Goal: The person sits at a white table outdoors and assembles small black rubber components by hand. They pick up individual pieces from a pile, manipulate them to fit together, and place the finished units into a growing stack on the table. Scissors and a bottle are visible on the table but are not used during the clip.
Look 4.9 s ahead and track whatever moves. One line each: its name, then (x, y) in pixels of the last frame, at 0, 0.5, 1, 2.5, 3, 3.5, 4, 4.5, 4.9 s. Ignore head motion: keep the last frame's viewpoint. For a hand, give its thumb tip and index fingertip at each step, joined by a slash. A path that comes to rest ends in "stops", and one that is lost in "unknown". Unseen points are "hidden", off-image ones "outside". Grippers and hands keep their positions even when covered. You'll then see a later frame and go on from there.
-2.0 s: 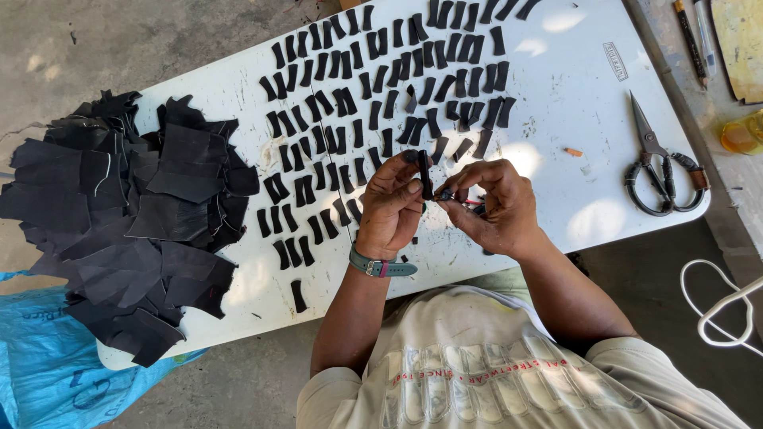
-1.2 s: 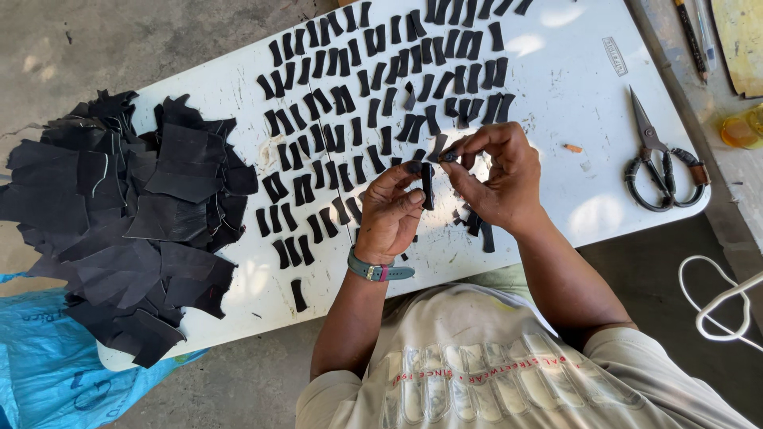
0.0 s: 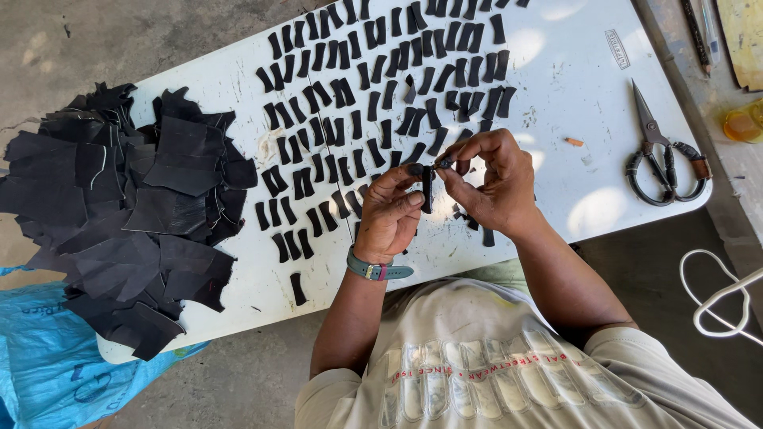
small black rubber strip: (427, 188) (424, 168) (449, 146) (541, 7) stops
small black-stained applicator pad: (442, 164) (441, 188) (494, 161) (558, 85) (545, 123) (519, 137) (506, 163) (503, 159) (501, 159)
left hand: (419, 198)/(412, 171) (416, 179)/(412, 152) (451, 143)/(431, 120) outside (492, 100)/(487, 93) (469, 212)/(465, 210) (473, 198)/(471, 198) (465, 213)/(462, 216) (466, 208)/(466, 202)
right hand: (443, 173)/(467, 152) (439, 196)/(461, 177) (497, 167)/(518, 152) (555, 91)/(564, 83) (543, 125)/(548, 120) (518, 139)/(524, 133) (506, 163)/(513, 158) (503, 160)/(510, 154) (502, 160)/(508, 154)

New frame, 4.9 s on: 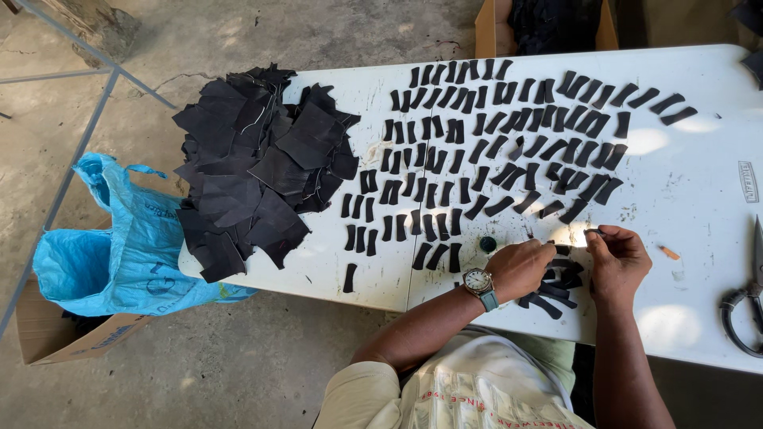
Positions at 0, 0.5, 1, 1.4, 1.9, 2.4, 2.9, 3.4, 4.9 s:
small black rubber strip: hidden (550, 260) (510, 227) (465, 225) (492, 235) (506, 286) (508, 301) (510, 314) (486, 259)
small black-stained applicator pad: (593, 232) (597, 228) (554, 232) (589, 213) (555, 234) (537, 231) (567, 223) (566, 216) (512, 247)
left hand: (542, 264)/(543, 259) (547, 265)/(549, 258) (507, 239)/(508, 237) (462, 226)/(464, 221) (493, 249)/(498, 233) (512, 294)/(512, 285) (514, 316)/(520, 308) (522, 327)/(522, 320) (484, 262)/(485, 256)
right hand: (593, 233)/(602, 231) (597, 230)/(605, 223) (556, 239)/(562, 233) (591, 215)/(594, 213) (556, 237)/(559, 229) (539, 235)/(542, 227) (572, 226)/(576, 218) (568, 221)/(574, 212) (520, 250)/(516, 242)

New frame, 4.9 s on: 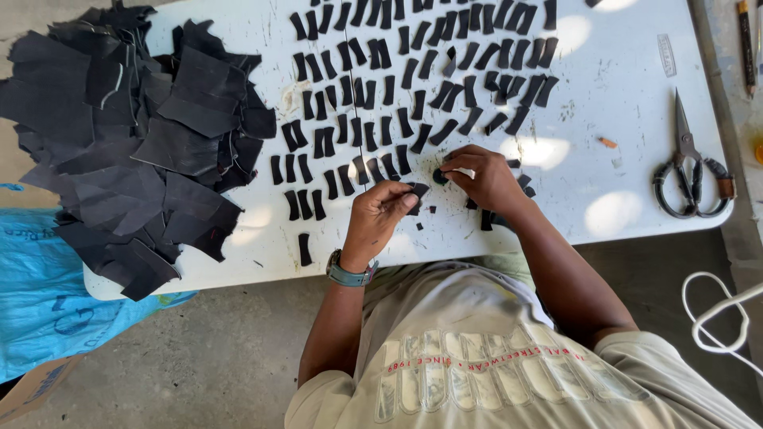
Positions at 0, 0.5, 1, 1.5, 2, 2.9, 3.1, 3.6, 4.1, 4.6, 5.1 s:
small black rubber strip: (416, 194) (448, 182) (443, 178) (418, 171) (403, 181) (394, 175) (390, 170) (396, 175) (393, 172) (370, 162) (384, 177)
small black-stained applicator pad: (441, 174) (466, 163) (462, 166) (454, 166) (432, 179) (457, 144) (448, 140) (409, 163) (410, 163) (406, 175) (398, 148)
left hand: (415, 199)/(415, 192) (444, 185)/(443, 176) (441, 180)/(438, 174) (414, 178)/(412, 170) (402, 186)/(400, 179) (392, 183)/(390, 175) (386, 176)/(386, 168) (395, 178)/(391, 171) (386, 175)/(384, 170) (367, 177)/(353, 150) (379, 192)/(367, 162)
right hand: (449, 175)/(444, 167) (474, 174)/(474, 156) (466, 177)/(480, 149) (460, 167)/(453, 159) (437, 179)/(431, 173) (462, 151)/(459, 141) (458, 144)/(457, 136) (414, 172)/(423, 137) (415, 172)/(424, 141) (410, 184)/(412, 169) (400, 158)/(425, 133)

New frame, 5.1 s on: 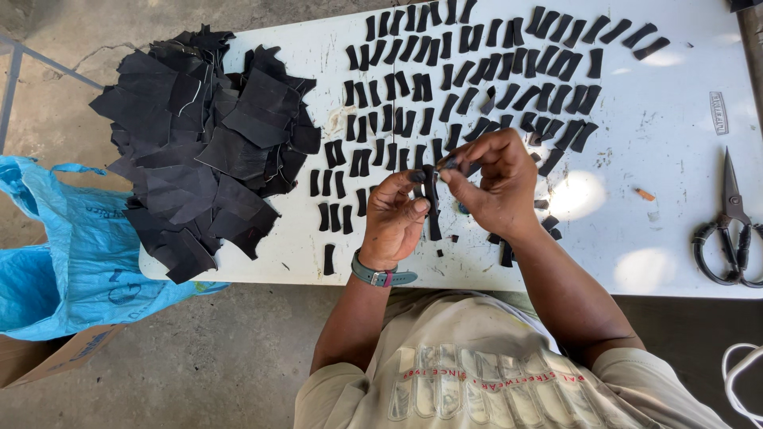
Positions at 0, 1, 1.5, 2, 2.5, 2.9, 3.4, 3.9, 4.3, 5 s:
small black rubber strip: (429, 191) (432, 191) (426, 183) (439, 190) (453, 208) (448, 187) (440, 184) (434, 180) (435, 178) (442, 187)
small black-stained applicator pad: (447, 164) (449, 169) (454, 214) (490, 189) (515, 173) (483, 165) (453, 159) (450, 173) (456, 193) (460, 166)
left hand: (423, 204)/(416, 175) (426, 207)/(422, 178) (416, 195)/(415, 171) (423, 182)/(429, 175) (440, 193)/(444, 187) (441, 191)/(433, 168) (432, 190)/(424, 164) (429, 191)/(422, 161) (430, 192)/(421, 160) (439, 202)/(430, 162)
right hand: (448, 174)/(474, 154) (452, 178)/(476, 163) (458, 222)/(472, 206) (495, 198)/(500, 187) (519, 179)/(529, 170) (489, 171)/(498, 161) (454, 171)/(486, 140) (450, 183)/(479, 148) (459, 202)/(482, 170) (462, 172)/(488, 150)

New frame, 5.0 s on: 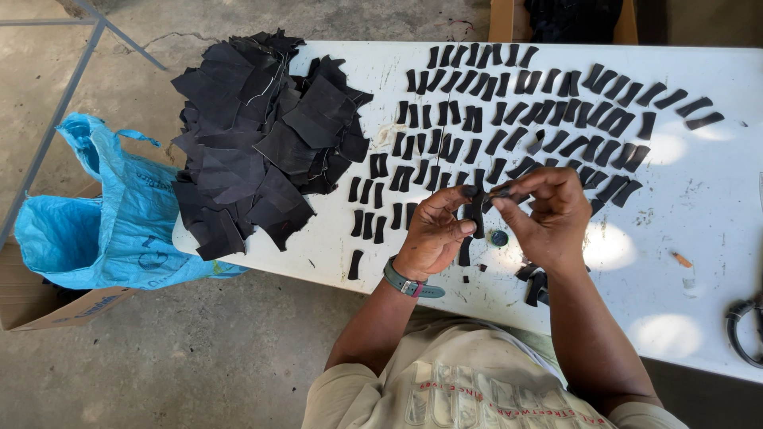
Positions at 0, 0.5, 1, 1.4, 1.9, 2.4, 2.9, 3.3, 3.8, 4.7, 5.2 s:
small black rubber strip: (477, 212) (479, 204) (481, 218) (473, 210) (469, 211) (478, 217) (476, 224) (478, 227) (478, 221) (466, 214) (456, 204)
small black-stained applicator pad: (498, 194) (482, 271) (507, 235) (495, 202) (495, 205) (495, 213) (490, 217) (490, 219) (498, 222) (510, 220) (516, 213)
left hand: (471, 225)/(469, 187) (476, 216)/(468, 185) (481, 228)/(482, 213) (474, 214)/(470, 208) (472, 215)/(470, 208) (479, 224)/(474, 216) (484, 230)/(478, 224) (486, 232)/(479, 225) (478, 228)/(472, 222) (464, 216)/(466, 202) (454, 211)/(446, 190)
right hand: (499, 201)/(528, 184) (486, 276)/(493, 261) (516, 248)/(520, 232) (496, 211)/(516, 186) (497, 216)/(516, 190) (498, 220)/(511, 195) (497, 222)/(510, 199) (496, 226)/(505, 203) (500, 231)/(512, 207) (511, 226)/(511, 214) (519, 221)/(521, 207)

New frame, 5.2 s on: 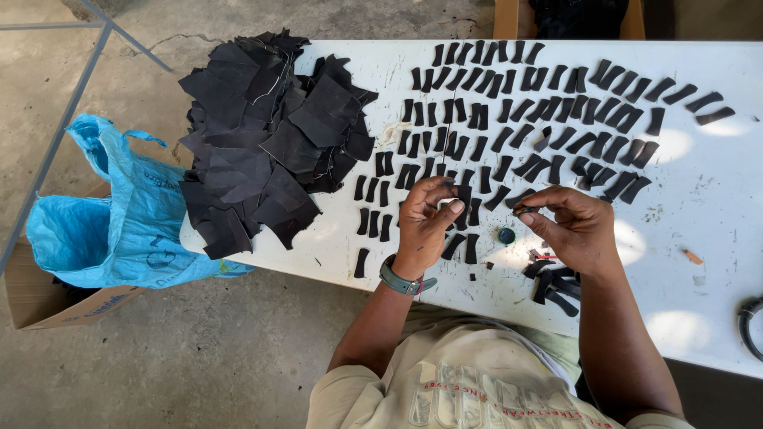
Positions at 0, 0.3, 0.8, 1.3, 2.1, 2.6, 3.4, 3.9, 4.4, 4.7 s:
small black rubber strip: (463, 200) (463, 197) (475, 193) (492, 195) (466, 206) (471, 210) (500, 222) (497, 220) (496, 204) (489, 212)
small black-stained applicator pad: (522, 210) (522, 211) (515, 205) (509, 219) (504, 226) (505, 230) (524, 206) (521, 203) (514, 230) (530, 221)
left hand: (460, 208)/(453, 187) (460, 210)/(456, 189) (466, 204)/(459, 174) (483, 210)/(481, 174) (458, 215)/(457, 186) (463, 219)/(460, 190) (489, 235)/(494, 203) (486, 234)/(490, 202) (490, 220)/(486, 180) (486, 216)/(487, 192)
right hand: (525, 218)/(528, 203) (528, 219)/(531, 207) (517, 215)/(531, 201) (508, 228)/(539, 211) (506, 224)/(505, 218) (510, 230)/(510, 224) (521, 216)/(552, 203) (520, 213)/(548, 198) (513, 240)/(537, 227) (530, 233)/(560, 218)

